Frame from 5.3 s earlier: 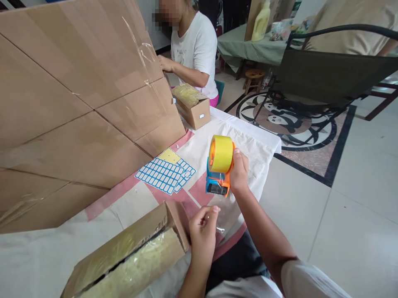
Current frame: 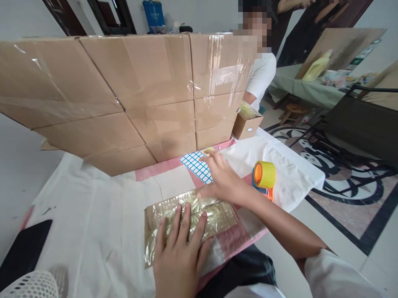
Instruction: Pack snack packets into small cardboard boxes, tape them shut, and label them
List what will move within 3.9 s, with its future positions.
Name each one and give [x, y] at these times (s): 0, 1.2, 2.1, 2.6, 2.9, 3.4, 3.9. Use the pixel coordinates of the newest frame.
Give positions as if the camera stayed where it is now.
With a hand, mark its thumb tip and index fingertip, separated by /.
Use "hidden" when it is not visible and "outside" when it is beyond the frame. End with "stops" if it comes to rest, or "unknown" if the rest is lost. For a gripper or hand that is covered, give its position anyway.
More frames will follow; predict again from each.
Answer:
small cardboard box with yellowish tape: [190, 222] [175, 229] [175, 226] [230, 211] [261, 215] stops
small blue-bordered label: hidden hidden hidden [218, 180] [219, 181] [227, 186] [247, 187]
left hand: [203, 234]/[205, 214] [184, 237]/[187, 218] [186, 236]/[190, 217] [203, 195]/[203, 182] [219, 180]/[218, 178] [228, 177]/[220, 185] [252, 181]/[241, 183]

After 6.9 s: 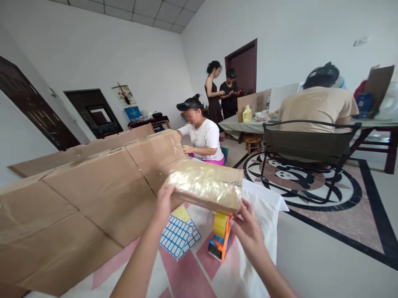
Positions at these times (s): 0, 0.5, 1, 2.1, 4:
small cardboard box with yellowish tape: [205, 185] [222, 180] [198, 168] stops
white snack packet: hidden hidden hidden [16, 248] [194, 211]
left hand: [173, 184]/[178, 176] [210, 173]/[209, 172] [200, 190]/[204, 191] outside unknown
right hand: [231, 218]/[233, 197] [227, 204]/[234, 188] unknown

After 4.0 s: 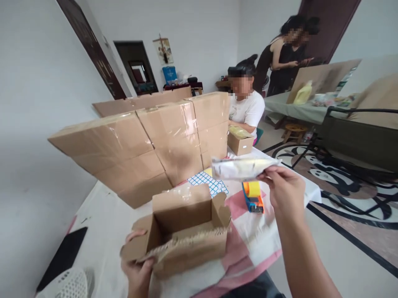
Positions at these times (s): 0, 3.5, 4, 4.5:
white snack packet: [244, 169] [194, 225] stops
sheet of blue-bordered labels: [206, 182] [199, 179] [201, 178] [205, 182]
right hand: [264, 170]/[267, 173] [202, 174]/[204, 171] [211, 174]/[209, 175] [223, 210]/[213, 200]

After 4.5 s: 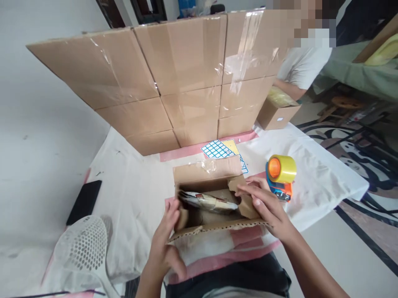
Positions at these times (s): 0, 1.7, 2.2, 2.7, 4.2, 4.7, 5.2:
orange and blue tape dispenser with yellow roll: [280, 176] [280, 176] [285, 181] [287, 197] [288, 186] [281, 177] [275, 168]
small cardboard box with torn corrugated flap: [213, 203] [213, 196] [199, 187] [188, 179] [198, 172] stops
right hand: [254, 199]/[240, 184] [251, 193]/[240, 192] [278, 176]/[280, 168] [300, 188]/[277, 179] [318, 177]/[290, 172] unknown

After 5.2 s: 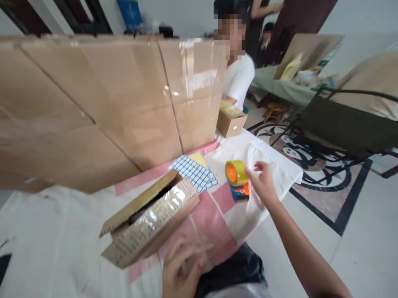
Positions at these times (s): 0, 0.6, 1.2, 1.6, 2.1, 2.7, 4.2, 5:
small blue-bordered label: hidden hidden hidden hidden hidden hidden [215, 219] [221, 209]
strip of clear tape: hidden [194, 241] [170, 197] hidden hidden hidden hidden hidden
right hand: [244, 173]/[248, 170] [200, 236]/[194, 241] [165, 198]/[168, 198] [166, 196]/[165, 191] [200, 152]/[197, 146] [214, 182]/[208, 179] [218, 212]/[218, 210] [226, 216]/[222, 211]

